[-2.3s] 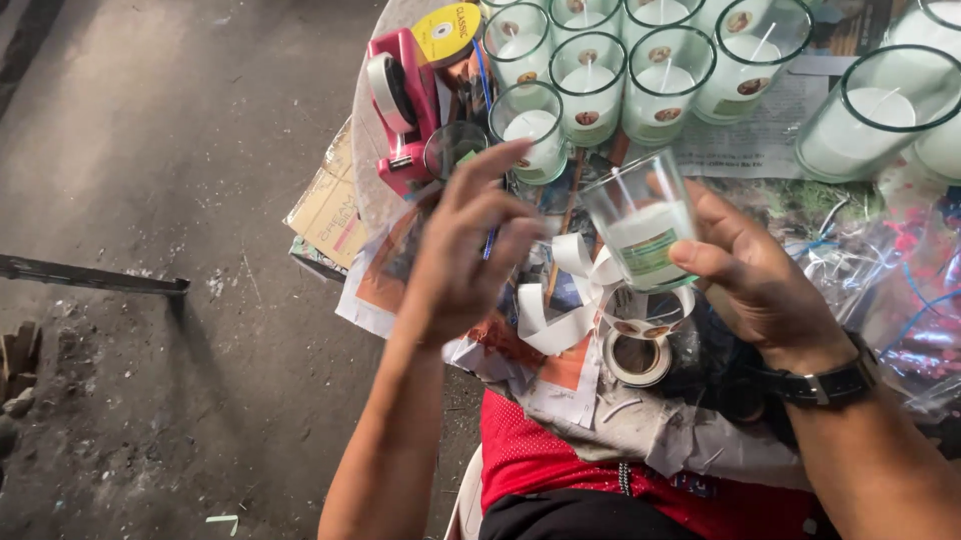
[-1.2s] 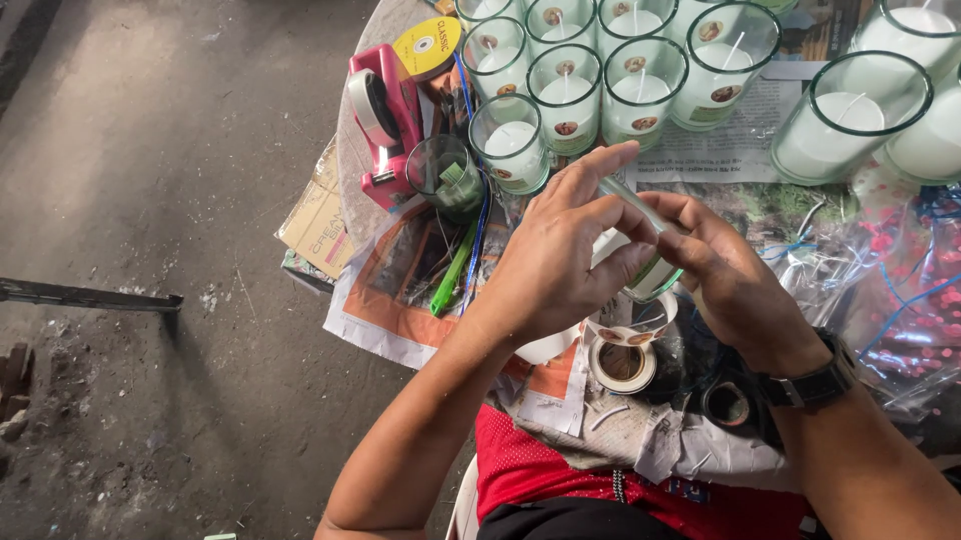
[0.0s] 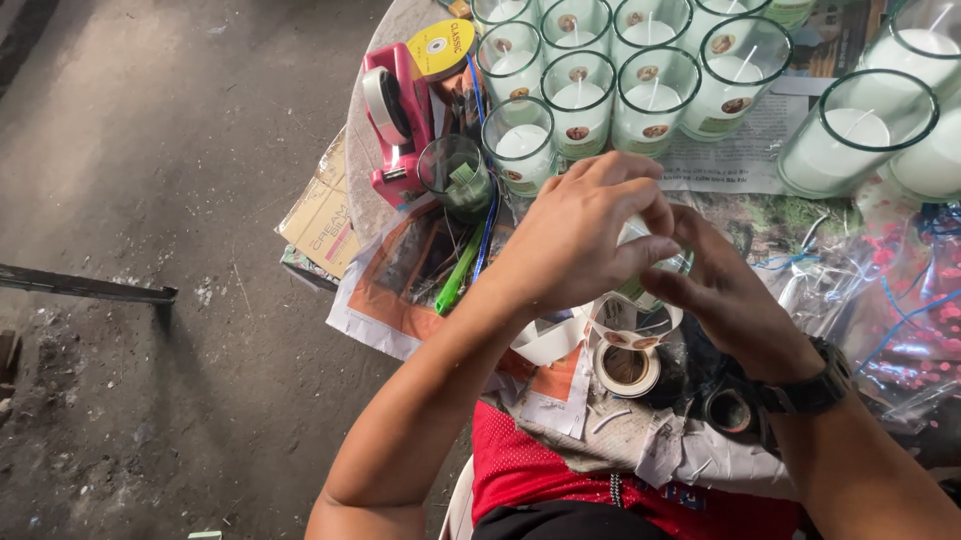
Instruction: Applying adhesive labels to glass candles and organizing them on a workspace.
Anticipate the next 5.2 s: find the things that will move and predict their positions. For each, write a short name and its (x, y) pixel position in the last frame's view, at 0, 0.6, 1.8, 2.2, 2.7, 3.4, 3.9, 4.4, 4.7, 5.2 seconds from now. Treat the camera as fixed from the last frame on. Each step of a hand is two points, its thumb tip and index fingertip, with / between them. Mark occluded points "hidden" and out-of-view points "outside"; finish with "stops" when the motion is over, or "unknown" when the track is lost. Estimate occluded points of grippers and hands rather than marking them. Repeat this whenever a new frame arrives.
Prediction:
glass candle with white wax: (649, 258) (661, 256) (673, 206) (654, 208) stops
curled white sticker strip: (592, 321) (592, 321) (592, 321) (594, 286) (592, 283) (590, 285) (589, 297) (607, 287) (615, 303) (636, 322)
small round brown sticker: hidden hidden hidden hidden hidden hidden hidden (627, 286) (628, 266) (587, 239)
left hand: (672, 250)/(659, 234) (683, 207)/(667, 180) (704, 252)/(703, 156) (597, 344)/(591, 336) (621, 338)/(594, 323) (599, 333)/(583, 333) (579, 317)/(572, 306) (578, 283)/(581, 267) (608, 274)/(604, 263) (566, 242)/(570, 246)
right hand: (643, 271)/(628, 214) (640, 268)/(635, 206) (717, 245)/(706, 241) (629, 347)/(632, 319) (623, 333)/(622, 337) (611, 332)/(611, 337) (620, 303)/(601, 317) (652, 276)/(630, 300) (657, 268)/(635, 272) (685, 241)/(761, 151)

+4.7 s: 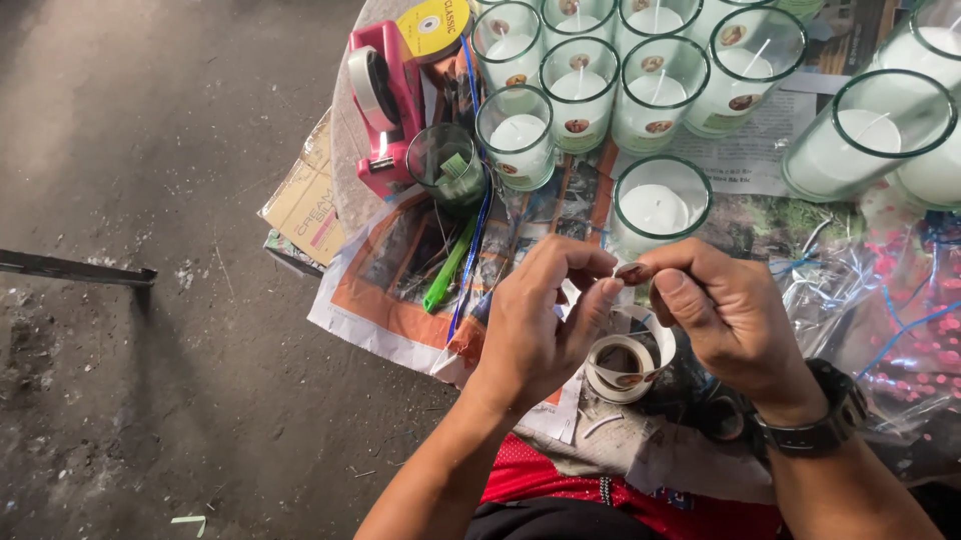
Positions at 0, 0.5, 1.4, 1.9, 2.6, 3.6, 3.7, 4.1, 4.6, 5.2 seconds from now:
glass candle with white wax: (659, 207) (659, 207) (705, 233) (701, 233) (698, 233) (708, 228) (707, 224) (739, 228) outside (877, 3)
curled white sticker strip: (613, 307) (638, 322) stops
small round brown sticker: (631, 273) (589, 243) (700, 232) (701, 228) (694, 229) (706, 227) (703, 224) hidden hidden hidden
left hand: (611, 283)/(606, 270) (566, 246)/(570, 250) (678, 229)/(679, 232) (685, 225)/(688, 226) (676, 227)/(681, 226) (674, 197)/(654, 152) (714, 228)/(656, 148) (762, 260)/(727, 129) outside (879, 26)/outside
right hand: (662, 276)/(636, 277) (692, 249)/(778, 155) (768, 200)/(718, 165) (754, 206)/(714, 166) (714, 226)/(713, 167) (741, 224)/(730, 152) (746, 220)/(737, 148) (797, 233)/(766, 150) (826, 214)/(821, 138) (812, 206)/(811, 134)

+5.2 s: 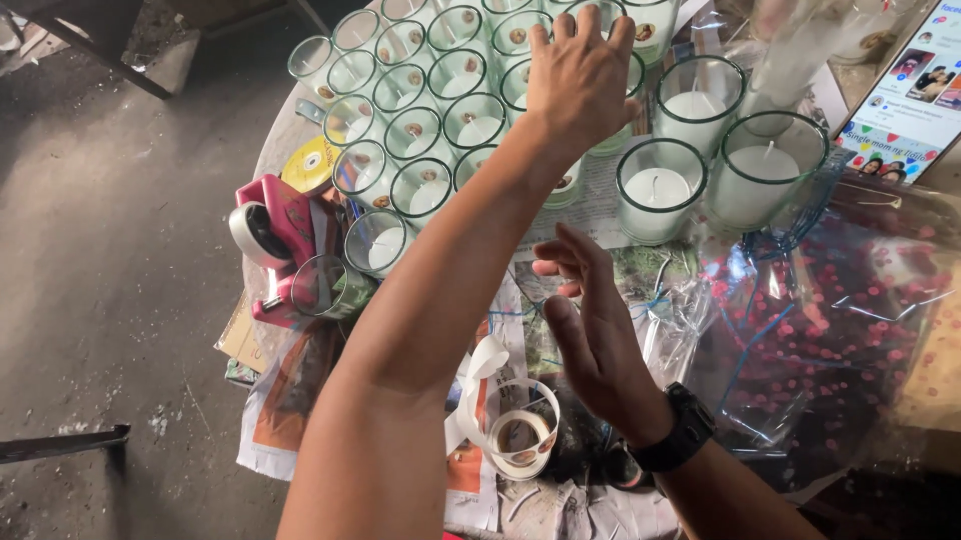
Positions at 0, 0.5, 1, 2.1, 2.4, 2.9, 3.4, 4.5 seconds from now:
glass candle with white wax: (613, 102) (589, 121) stops
glass candle with white wax: (695, 105) (705, 103) hidden (505, 372) (505, 372) (534, 349) (524, 323) (487, 346)
green rectangular label: hidden hidden hidden hidden hidden hidden (371, 299) (474, 347)
left hand: (641, 105)/(626, 31) (689, 85)/(671, 95) unknown
right hand: (554, 299)/(558, 230) (540, 304)/(539, 243) (615, 311)/(659, 234) (517, 356)/(525, 265) (513, 358)/(523, 266) (519, 392)/(525, 279) (516, 371)/(532, 268) (507, 352)/(520, 304)

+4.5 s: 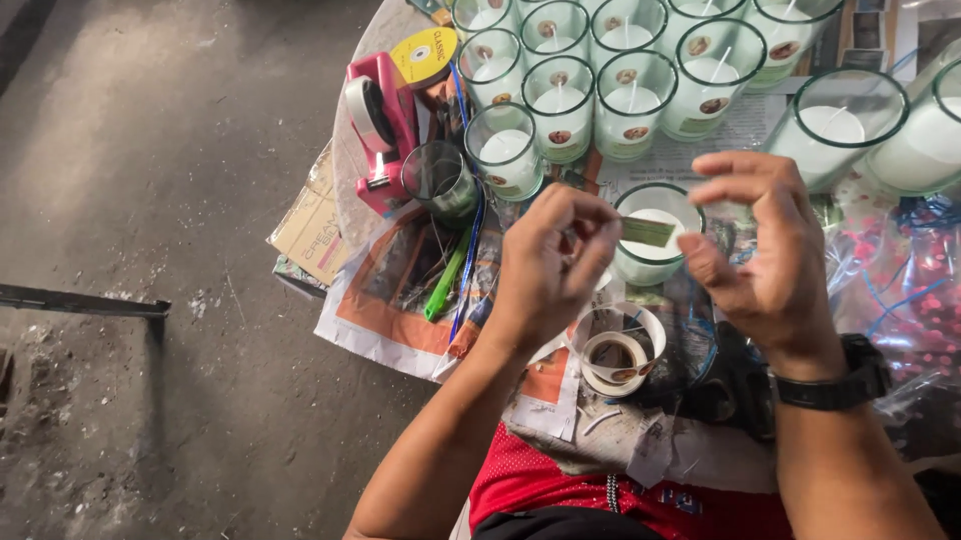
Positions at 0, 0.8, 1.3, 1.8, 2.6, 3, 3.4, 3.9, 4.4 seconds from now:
glass candle with white wax: (655, 235) (685, 213) (679, 210) (673, 211) (681, 206) (675, 206) (663, 221) (665, 222) (704, 211)
green rectangular label: (646, 231) (674, 249) (680, 243) (671, 241) (674, 232) (671, 231) (661, 250) (664, 254) (722, 237)
left hand: (611, 226)/(613, 229) (646, 246)/(630, 256) (661, 238)/(638, 251) (654, 237)/(633, 252) (370, 152)/(369, 183) (382, 198)/(389, 215) (450, 238)/(452, 250) (642, 256)/(630, 220) (591, 236)/(560, 219)
right hand: (686, 241)/(703, 196) (733, 208)/(658, 187) (704, 247)/(684, 153) (687, 248)/(684, 151) (689, 240)/(691, 146) (687, 241)/(688, 151) (672, 257)/(682, 151) (677, 261)/(675, 159) (740, 254)/(687, 155)

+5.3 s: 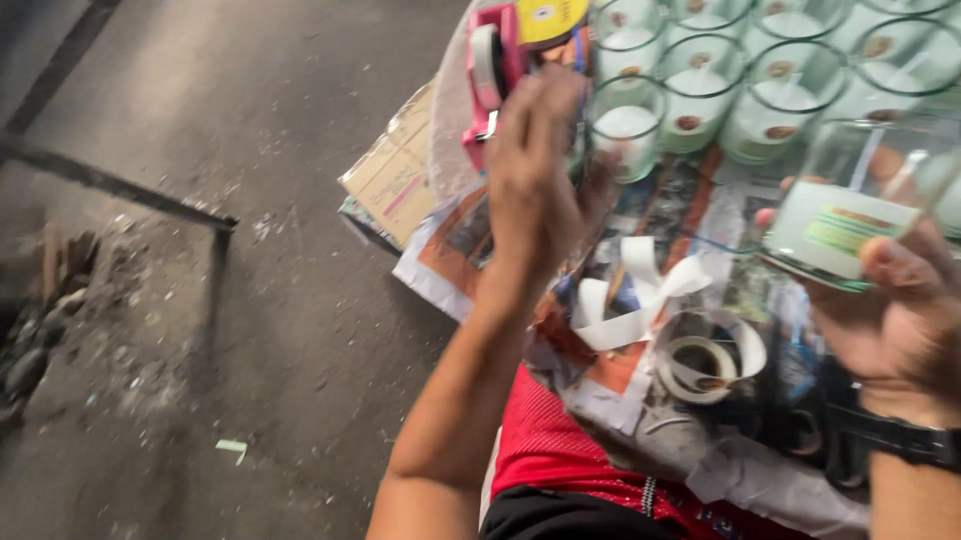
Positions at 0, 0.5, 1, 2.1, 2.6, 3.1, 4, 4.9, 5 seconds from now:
glass candle with white wax: (853, 207) hidden hidden (763, 258) (776, 263) (763, 261) (762, 262) (774, 244) (770, 242)
green rectangular label: (848, 231) hidden hidden (766, 279) (778, 280) (766, 281) (760, 285) (793, 256) (785, 258)
left hand: (623, 145)/(572, 86) (475, 110)/(480, 140) (476, 142)/(484, 166) (777, 242)/(780, 255) (794, 238)/(790, 241) (773, 254)/(777, 236) (780, 254)/(774, 176) (793, 248)/(779, 163) (792, 247)/(781, 171)

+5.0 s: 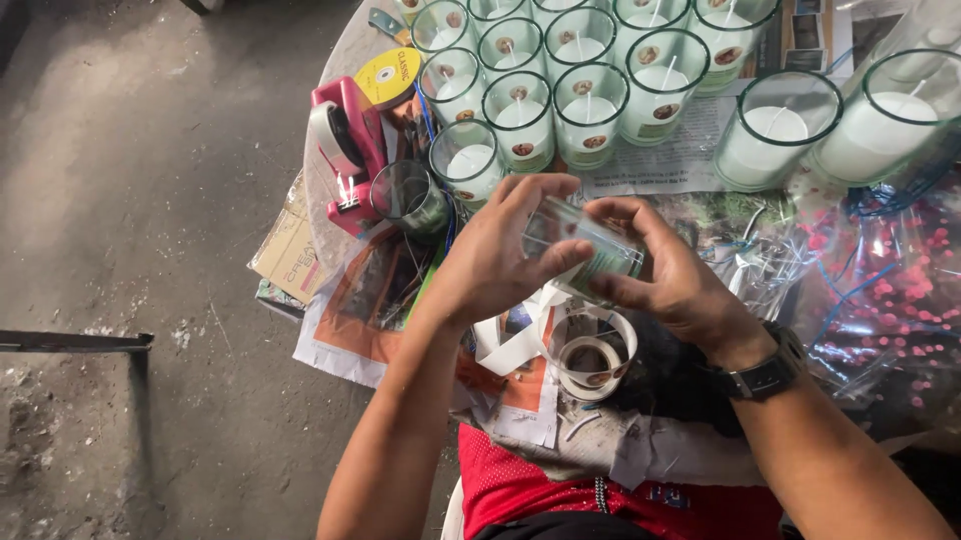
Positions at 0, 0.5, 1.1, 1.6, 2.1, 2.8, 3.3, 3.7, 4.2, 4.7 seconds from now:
glass candle with white wax: (586, 249) (588, 261) (583, 277) (591, 275) (592, 254) (613, 227) stops
curled white sticker strip: (544, 327) (544, 327) (544, 327) (544, 327) (544, 327) (544, 327) (557, 300) (552, 286) stops
green rectangular label: (604, 258) (584, 282) (588, 285) (596, 282) (612, 278) hidden hidden hidden hidden hidden
left hand: (593, 253)/(578, 186) (600, 243)/(587, 235) (597, 236)/(578, 225) (600, 230)/(580, 224) (586, 235)/(557, 159) (624, 272)/(633, 165) (562, 358)/(542, 349) (544, 309)/(527, 303) (553, 312)/(548, 310) (561, 349)/(540, 298)
right hand: (594, 280)/(592, 209) (575, 297)/(587, 200) (597, 297)/(577, 230) (592, 293)/(580, 230) (609, 255)/(602, 208) (669, 215)/(670, 196) (603, 341)/(589, 319) (581, 319)/(581, 310) (586, 323)/(578, 309) (584, 321)/(596, 351)

